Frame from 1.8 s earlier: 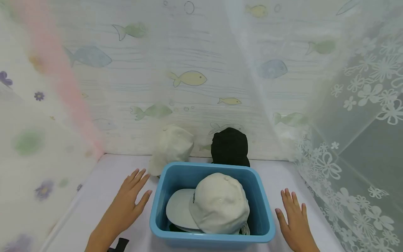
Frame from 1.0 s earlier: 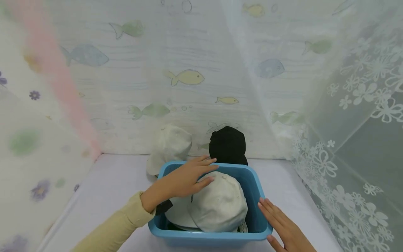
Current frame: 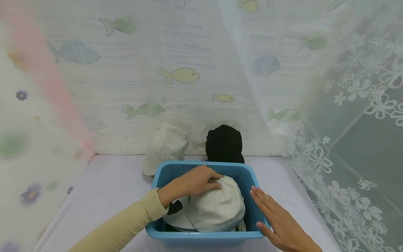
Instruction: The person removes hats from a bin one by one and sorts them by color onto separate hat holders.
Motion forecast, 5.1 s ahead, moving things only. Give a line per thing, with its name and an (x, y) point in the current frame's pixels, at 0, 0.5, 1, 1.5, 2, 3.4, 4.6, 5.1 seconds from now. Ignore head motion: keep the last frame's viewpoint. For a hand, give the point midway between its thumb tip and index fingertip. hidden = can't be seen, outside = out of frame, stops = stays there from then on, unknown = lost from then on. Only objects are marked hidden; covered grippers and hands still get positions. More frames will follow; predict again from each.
white baseball cap: (210, 204) (211, 204) (211, 203) (211, 198) (206, 190) (178, 141) (169, 140) (169, 143)
left hand: (222, 182) (220, 183) (217, 178) (212, 169) (204, 160) (173, 110) (165, 117) (167, 124)

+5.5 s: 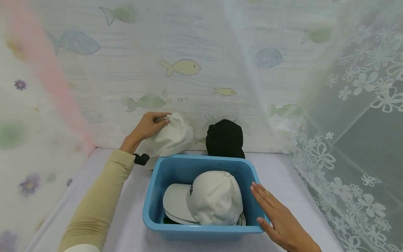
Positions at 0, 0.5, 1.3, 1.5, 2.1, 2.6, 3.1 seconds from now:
left hand: (169, 118) (169, 119) (148, 118) (137, 127) (124, 153) (136, 155) (139, 154)
right hand: (251, 203) (251, 202) (248, 194) (242, 179) (199, 125) (187, 127) (184, 122)

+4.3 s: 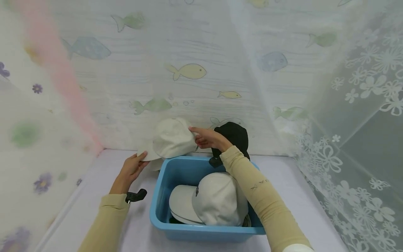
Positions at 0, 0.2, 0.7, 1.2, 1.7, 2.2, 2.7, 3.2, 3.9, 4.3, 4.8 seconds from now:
white baseball cap: (171, 139) (173, 139) (173, 138) (173, 136) (173, 141) (172, 142) (175, 144) (177, 145) stops
left hand: (144, 151) (144, 151) (141, 149) (143, 146) (146, 153) (144, 149) (146, 154) (147, 156) (137, 154) (135, 134) (166, 129)
right hand: (189, 134) (192, 133) (193, 125) (187, 131) (188, 139) (190, 131) (187, 135) (187, 137) (193, 131) (199, 128) (224, 156)

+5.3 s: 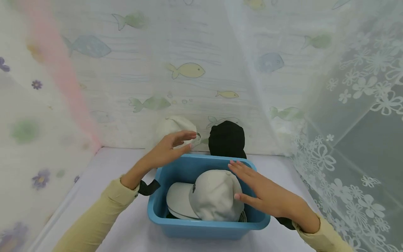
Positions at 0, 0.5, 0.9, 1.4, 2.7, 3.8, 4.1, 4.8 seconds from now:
left hand: (193, 140) (213, 154) (223, 163) (228, 174) (229, 184) (225, 175) (223, 172) (217, 162)
right hand: (230, 180) (241, 192) (244, 198) stops

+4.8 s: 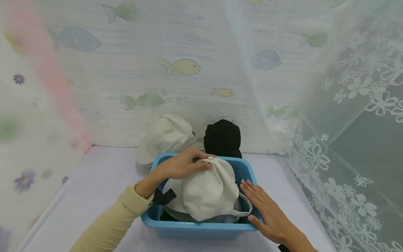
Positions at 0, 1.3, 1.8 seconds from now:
white baseball cap with dark logo: (205, 190) (190, 160) (174, 132)
left hand: (212, 162) (186, 129) (165, 99)

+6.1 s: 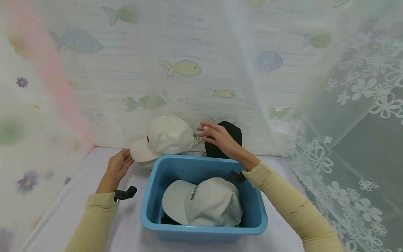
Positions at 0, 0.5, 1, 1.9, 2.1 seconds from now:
white baseball cap with dark logo: (166, 138) (165, 138) (165, 136) (163, 129) (164, 129)
left hand: (127, 148) (138, 146) (135, 143) (133, 136) (133, 135)
right hand: (200, 125) (191, 130) (190, 129) (188, 113) (184, 117)

